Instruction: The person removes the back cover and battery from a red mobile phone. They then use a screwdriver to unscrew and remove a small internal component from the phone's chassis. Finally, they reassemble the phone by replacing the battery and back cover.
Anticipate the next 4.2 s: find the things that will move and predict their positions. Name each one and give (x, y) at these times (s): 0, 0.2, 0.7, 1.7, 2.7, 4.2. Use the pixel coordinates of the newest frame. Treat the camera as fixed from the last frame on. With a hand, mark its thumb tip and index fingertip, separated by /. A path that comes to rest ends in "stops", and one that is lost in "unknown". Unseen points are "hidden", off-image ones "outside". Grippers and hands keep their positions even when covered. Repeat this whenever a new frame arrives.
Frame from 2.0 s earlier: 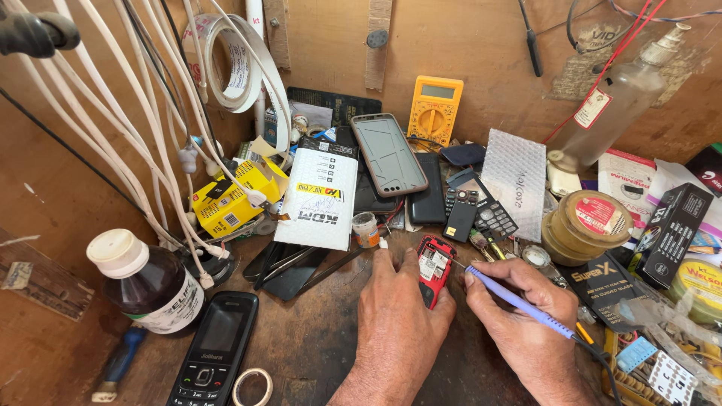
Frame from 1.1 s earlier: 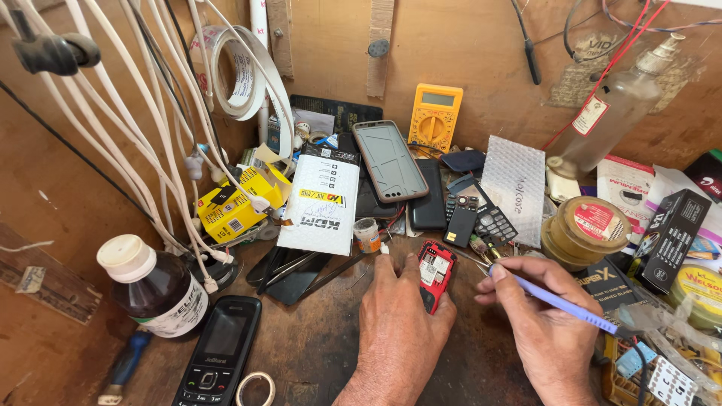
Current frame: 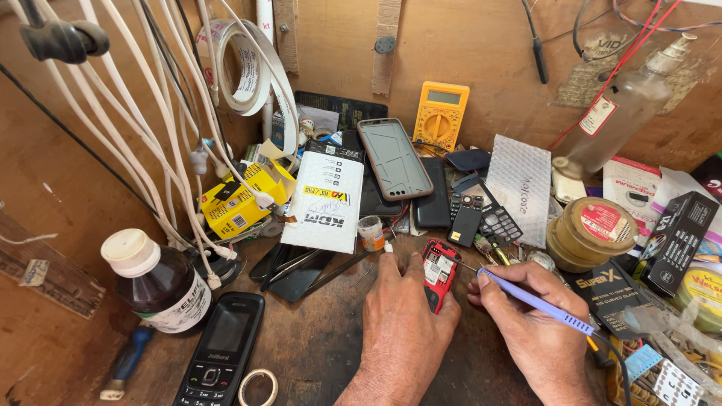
red mobile phone: (437, 276) (437, 277) (437, 278) (441, 280) (446, 274) (419, 279)
purple-handled soldering iron: (530, 299) (530, 299) (530, 299) (556, 299) (561, 296) (583, 308)
left hand: (449, 305)/(411, 256) (451, 304)/(412, 256) (449, 301)/(411, 257) (451, 305)/(412, 258) (449, 303)/(419, 267) (456, 304)/(459, 261)
right hand: (485, 281)/(484, 274) (484, 281)/(484, 274) (483, 282)/(484, 274) (508, 271)/(509, 264) (511, 270)/(517, 259) (533, 277)/(533, 272)

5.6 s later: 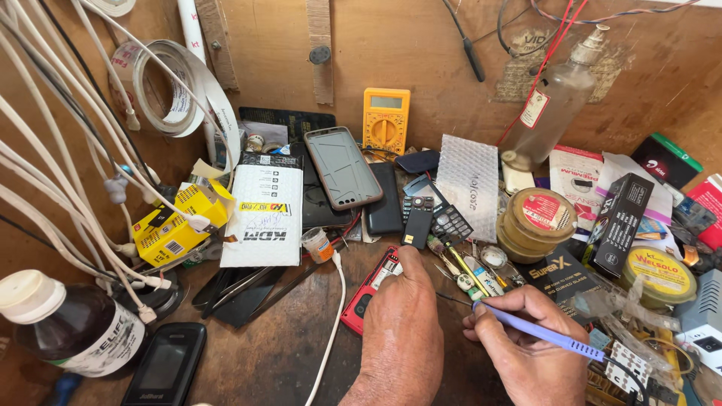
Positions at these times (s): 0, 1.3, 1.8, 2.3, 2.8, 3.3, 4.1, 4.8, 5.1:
red mobile phone: (373, 291) (373, 292) (373, 293) (394, 280) (388, 278) stops
purple-handled soldering iron: (532, 329) (529, 330) (529, 331) (538, 329) (513, 321) (474, 309) (468, 309) stops
left hand: (420, 312)/(408, 268) (419, 316)/(405, 267) (421, 314)/(407, 272) (364, 298)/(365, 266) (391, 305)/(360, 269) (392, 313)/(359, 275) (390, 314)/(360, 278) (391, 316)/(356, 275) (390, 315)/(355, 273)
right hand: (479, 311)/(481, 307) (477, 311)/(478, 305) (474, 309)/(478, 307) (487, 305)/(487, 303) (464, 296)/(466, 291) (429, 292)/(435, 282) (423, 292)/(430, 279) stops

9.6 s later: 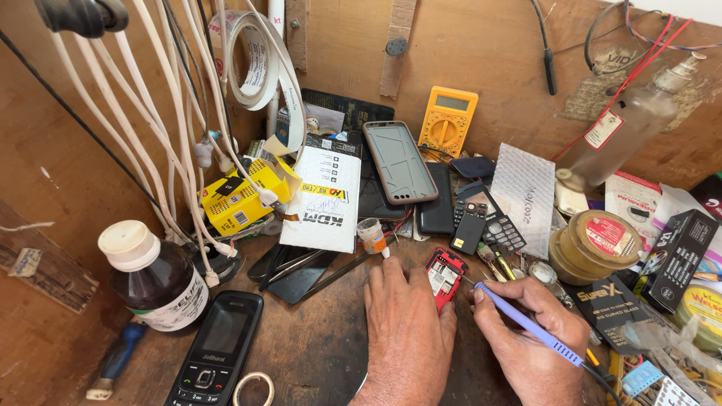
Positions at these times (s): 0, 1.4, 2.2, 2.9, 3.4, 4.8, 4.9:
purple-handled soldering iron: (525, 321) (555, 320) (561, 315) (527, 323) stops
left hand: (448, 314)/(415, 270) (453, 304)/(417, 271) (448, 274)/(420, 260) (433, 270)/(416, 267) stops
right hand: (479, 297)/(488, 286) (513, 287)/(516, 276) (523, 288)/(521, 266) (487, 299)/(490, 283) stops

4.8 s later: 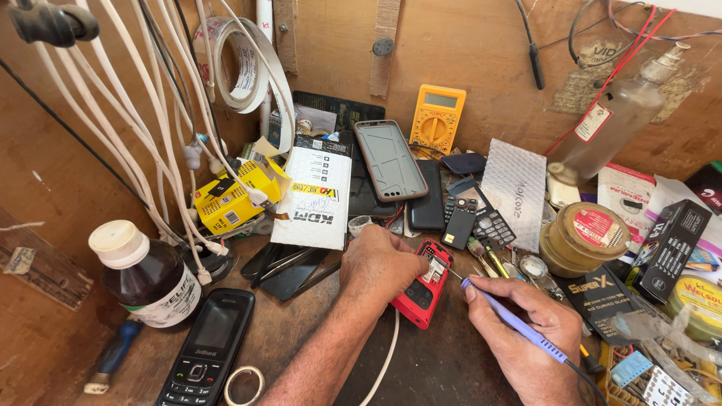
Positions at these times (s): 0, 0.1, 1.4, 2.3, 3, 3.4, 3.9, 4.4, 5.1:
red mobile phone: (424, 283) (424, 283) (423, 283) (425, 283) (424, 285) (424, 285) (423, 285) (422, 279) (487, 279)
purple-handled soldering iron: (511, 319) (511, 319) (513, 320) (511, 315) (511, 316) (512, 316) (540, 315) (562, 315) outside
left hand: (424, 269)/(408, 265) (424, 268)/(408, 264) (424, 269)/(410, 263) (424, 270)/(409, 262) (425, 270)/(409, 262) (426, 271)/(410, 263) (423, 269)/(409, 262) (428, 265)/(411, 259) (494, 264)/(476, 253)
right hand: (471, 297)/(475, 279) (472, 298)/(476, 280) (474, 297)/(478, 280) (471, 292)/(474, 277) (472, 293)/(475, 276) (471, 293)/(475, 278) (503, 284)/(504, 273) (528, 276)/(528, 269) outside

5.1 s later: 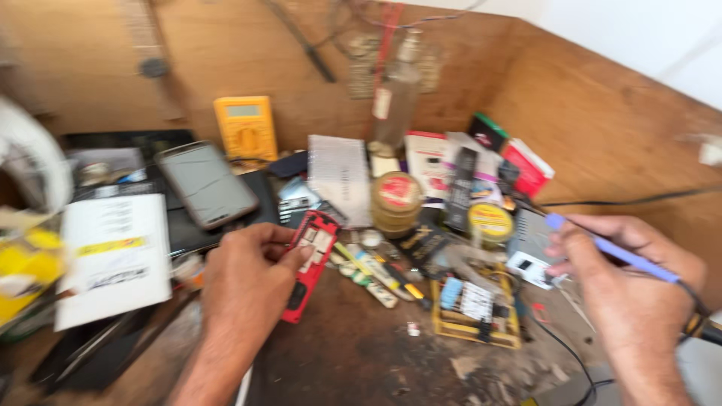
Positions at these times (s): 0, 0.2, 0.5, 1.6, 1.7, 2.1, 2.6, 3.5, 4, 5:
red mobile phone: (307, 265) (320, 261) (324, 263) (357, 294) (361, 310) (349, 314) (290, 285) (279, 284) (273, 256) (229, 238)
purple-handled soldering iron: (609, 248) (653, 279) (636, 285) (554, 267) hidden hidden hidden hidden hidden hidden
black phone battery: (278, 224) (278, 224) (278, 224) (278, 224) (278, 224) (278, 224) (278, 224) (278, 224) (278, 224) (296, 209)
left hand: (306, 249)/(293, 245) (323, 244)/(305, 242) (328, 247)/(310, 245) (320, 308)/(333, 282) (320, 326)/(334, 298) (313, 333)/(323, 303) (259, 296)/(247, 266) (281, 313)/(257, 260) (257, 300)/(271, 243) (210, 243)/(229, 220)
right hand: (568, 226)/(565, 220) (610, 266)/(611, 264) (596, 271)/(598, 268) (396, 254)/(375, 284) (366, 252)/(345, 283) (337, 263)/(325, 266) (305, 264)/(301, 258) (312, 260)/(302, 258) (305, 232)/(300, 238) (294, 217)/(296, 210)

